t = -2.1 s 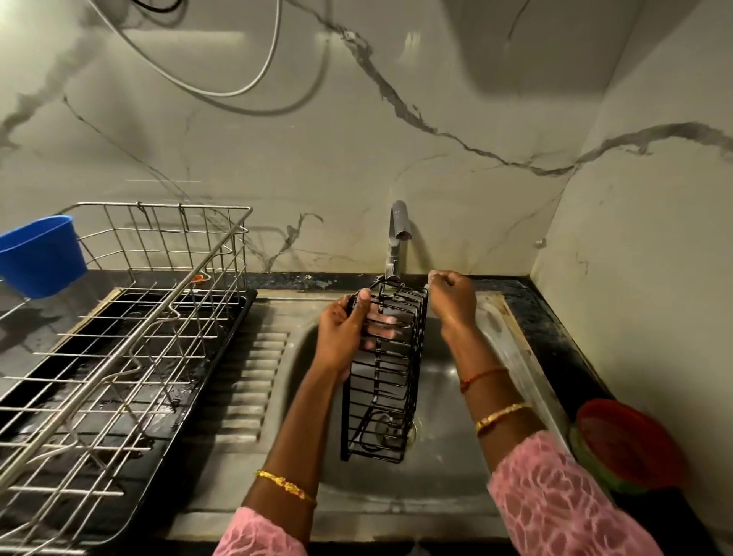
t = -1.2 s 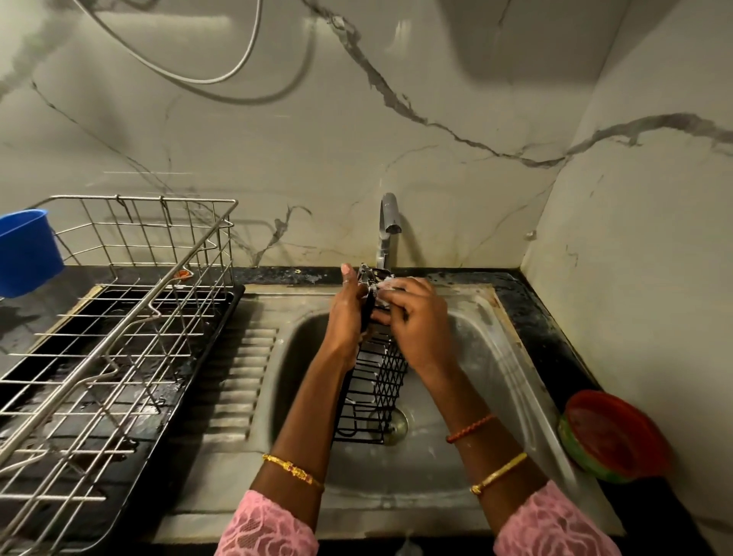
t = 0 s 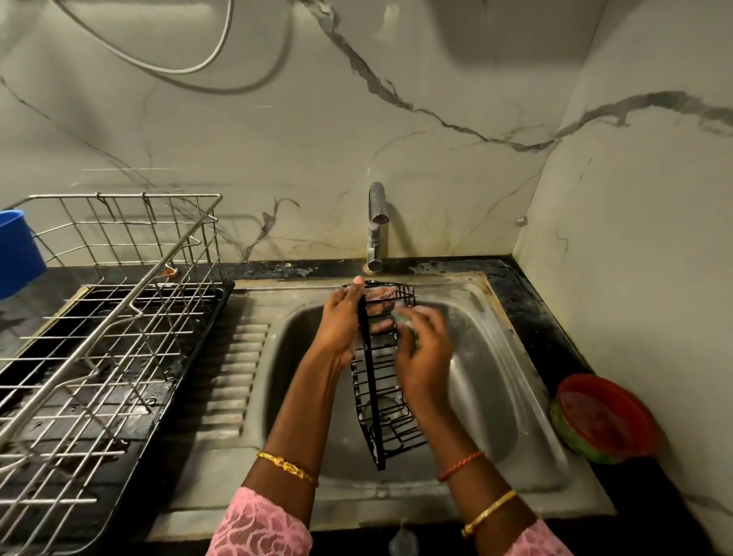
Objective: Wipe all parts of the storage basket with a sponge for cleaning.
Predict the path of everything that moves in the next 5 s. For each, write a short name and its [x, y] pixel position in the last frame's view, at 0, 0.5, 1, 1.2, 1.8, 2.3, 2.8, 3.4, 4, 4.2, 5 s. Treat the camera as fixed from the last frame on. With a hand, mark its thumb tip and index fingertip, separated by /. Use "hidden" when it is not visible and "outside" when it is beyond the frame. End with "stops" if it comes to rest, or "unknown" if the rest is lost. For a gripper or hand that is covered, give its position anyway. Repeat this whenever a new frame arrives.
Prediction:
black wire storage basket: [386, 373] [385, 368] [373, 364] [382, 345] [370, 346] [359, 344] [353, 348] [354, 363] [365, 360] [361, 354] [363, 355]
small green sponge: [402, 315] [416, 315] [414, 326] [354, 351] [361, 374] [385, 394] [398, 390] [389, 326] [391, 313] [392, 319] [364, 314]
left hand: [362, 280]/[377, 291] [347, 274]/[381, 286] [318, 275]/[348, 285] [315, 276]/[340, 282] [303, 285]/[324, 291] [283, 298]/[302, 296] [275, 306]/[295, 298] [300, 304]/[319, 303] [316, 309]/[333, 314] [322, 306]/[341, 316] [305, 306]/[312, 316]
right hand: [405, 322]/[401, 304] [419, 321]/[415, 307] [415, 329]/[413, 312] [365, 365]/[352, 346] [371, 389]/[355, 365] [398, 414]/[376, 388] [410, 411]/[387, 387] [395, 325]/[386, 310] [395, 313]/[384, 302] [395, 316]/[386, 306] [367, 310]/[359, 291]

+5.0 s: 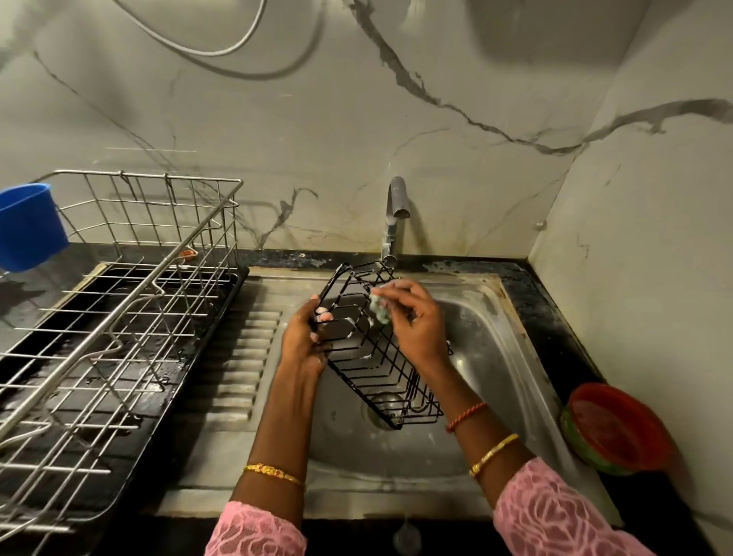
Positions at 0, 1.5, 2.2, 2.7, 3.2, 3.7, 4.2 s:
small green sponge: [380, 307] [357, 320] [359, 342] [372, 327] [367, 336] [386, 294] [384, 284]
left hand: [320, 296]/[327, 306] [324, 305]/[326, 315] [322, 312]/[321, 325] [318, 306]/[319, 319] [311, 306]/[309, 322] stops
right hand: [384, 304]/[377, 284] [379, 322]/[359, 304] [361, 361]/[344, 349] [381, 334]/[370, 324] [375, 335]/[363, 327] [390, 288]/[386, 278] [390, 278]/[382, 267]

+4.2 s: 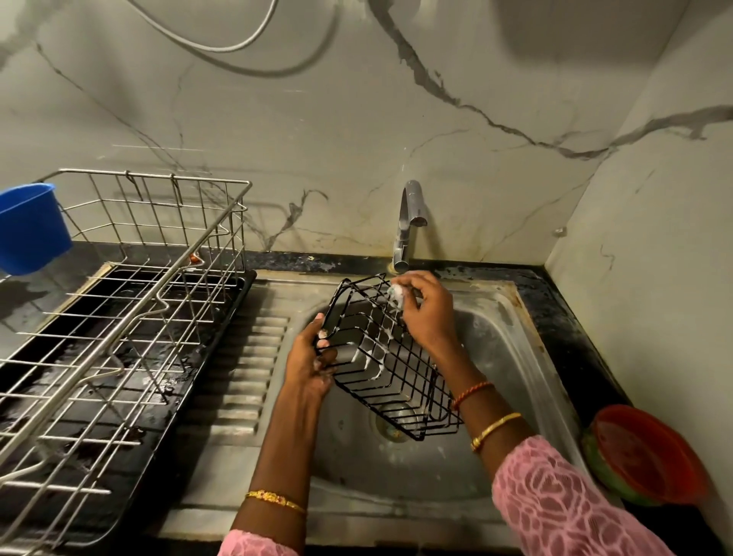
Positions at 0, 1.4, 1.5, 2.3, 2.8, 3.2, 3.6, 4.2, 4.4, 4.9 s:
black wire storage basket: [387, 357] [382, 329] [383, 330] [388, 328] [381, 323] [382, 331] [384, 335] [383, 334] [386, 333] [381, 326]
small green sponge: [397, 295] [386, 359] [384, 369] [400, 381] [398, 376] [426, 292] [413, 346] [421, 342] [408, 387] [417, 328]
left hand: [323, 319]/[322, 330] [310, 309]/[319, 336] [311, 309]/[319, 335] [315, 307]/[324, 329] [309, 302]/[322, 327] [315, 304]/[332, 328] [320, 310]/[326, 335] [318, 309]/[323, 333] [317, 309]/[325, 336] [314, 304]/[325, 333]
right hand: [404, 289]/[396, 278] [385, 360]/[379, 347] [386, 363]/[380, 350] [403, 374]/[398, 369] [403, 382]/[397, 368] [420, 287]/[421, 277] [415, 355]/[410, 335] [422, 358]/[419, 339] [409, 402]/[403, 383] [417, 344]/[412, 325]

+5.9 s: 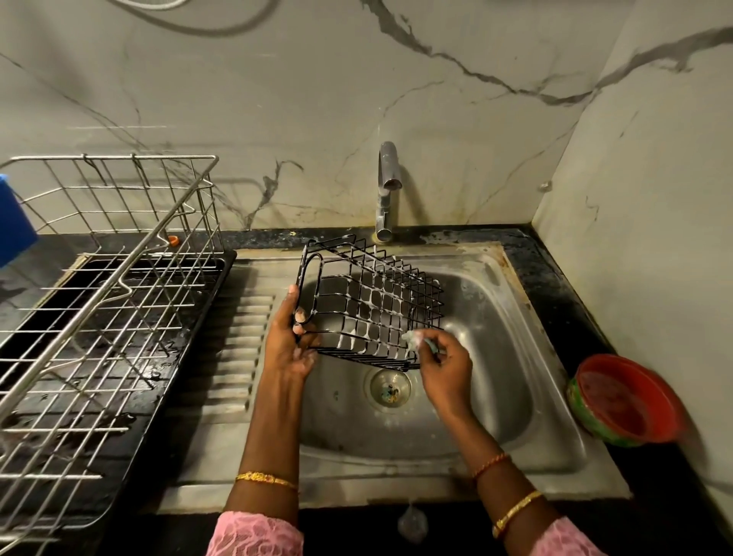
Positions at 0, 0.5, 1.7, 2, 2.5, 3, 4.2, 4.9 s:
black wire storage basket: [366, 304] [366, 301] [363, 291] [367, 297] [371, 297] [371, 296] [367, 293] [382, 303]
small green sponge: [419, 342] [408, 364] [425, 263] [422, 299] [430, 311] [432, 283] [427, 293] [439, 266]
left hand: [296, 286]/[306, 308] [298, 285]/[304, 305] [294, 276]/[301, 309] [301, 281]/[315, 296] [305, 283]/[311, 303] [305, 281]/[311, 307] [300, 284]/[308, 313] [313, 285]/[319, 312]
right hand: [417, 339]/[415, 331] [402, 367]/[399, 357] [418, 259]/[421, 247] [423, 295]/[422, 279] [427, 313]/[425, 298] [433, 290]/[433, 277] [432, 293]/[433, 282] [444, 264]/[450, 254]

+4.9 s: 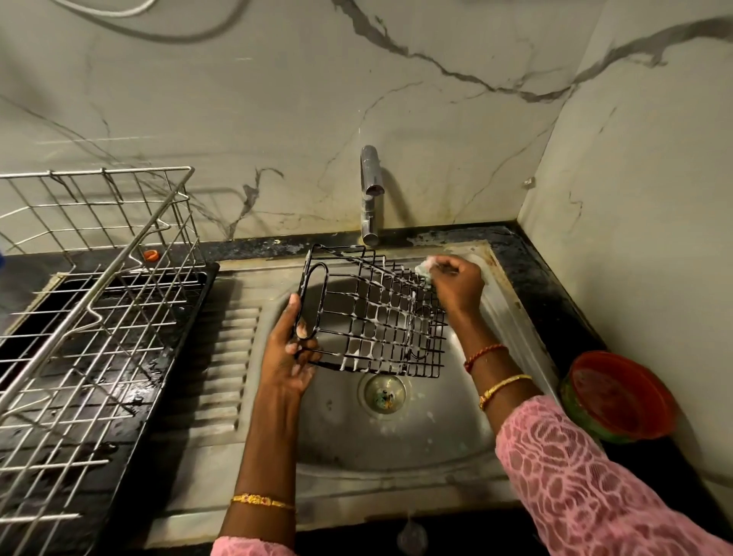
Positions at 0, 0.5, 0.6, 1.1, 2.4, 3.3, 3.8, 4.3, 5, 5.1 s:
black wire storage basket: [370, 313] [360, 308] [360, 309] [351, 301] [350, 303] [349, 303] [358, 311] [363, 321] [362, 336] [361, 335]
small green sponge: [427, 269] [432, 345] [432, 308] [426, 363] [429, 312] [428, 327] [435, 262] [422, 282] [391, 282] [382, 272]
left hand: [298, 298]/[306, 327] [289, 298]/[297, 326] [289, 297]/[297, 329] [278, 296]/[288, 335] [280, 294]/[291, 327] [283, 295]/[289, 329] [290, 299]/[295, 331] [304, 304]/[310, 325] [310, 308]/[318, 346] [312, 298]/[324, 346]
right hand: [432, 268]/[437, 258] [431, 339]/[432, 332] [435, 308]/[435, 303] [419, 359]/[418, 350] [429, 312]/[428, 307] [427, 336]/[427, 329] [428, 263]/[430, 254] [418, 282]/[417, 272] [389, 285]/[384, 278] [380, 273]/[376, 265]

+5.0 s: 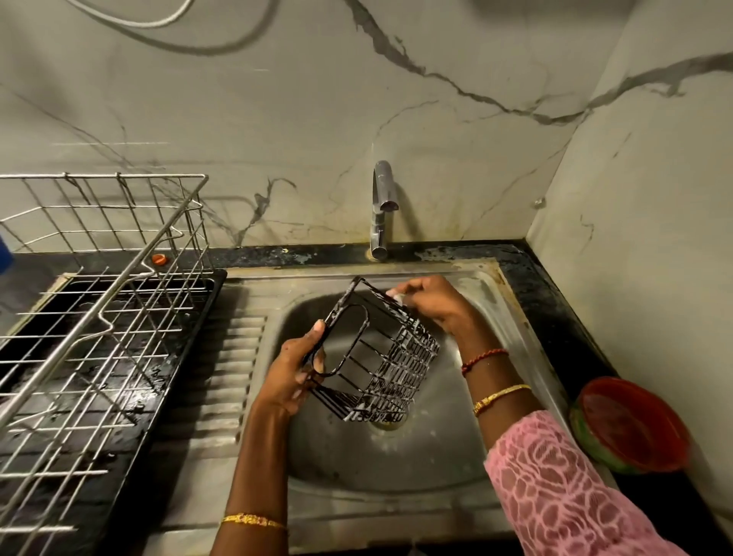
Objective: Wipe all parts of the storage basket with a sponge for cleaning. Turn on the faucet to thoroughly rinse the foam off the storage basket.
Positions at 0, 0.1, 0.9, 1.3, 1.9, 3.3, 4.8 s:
black wire storage basket: [371, 353] [370, 352] [379, 381] [386, 388] [397, 393] [348, 346] [360, 364]
small green sponge: [400, 298] [392, 288] [366, 325] [364, 334] [635, 396] hidden hidden
left hand: [320, 321]/[326, 362] [322, 312]/[332, 361] [324, 295]/[363, 356] [340, 297]/[372, 361] [408, 328]/[411, 350] [349, 289]/[355, 298] [353, 298]/[354, 316]
right hand: [398, 301]/[392, 293] [390, 289]/[386, 281] [398, 334]/[372, 320] [399, 340]/[375, 329] [647, 382]/[637, 387] [372, 233]/[370, 237] [377, 256]/[369, 256]

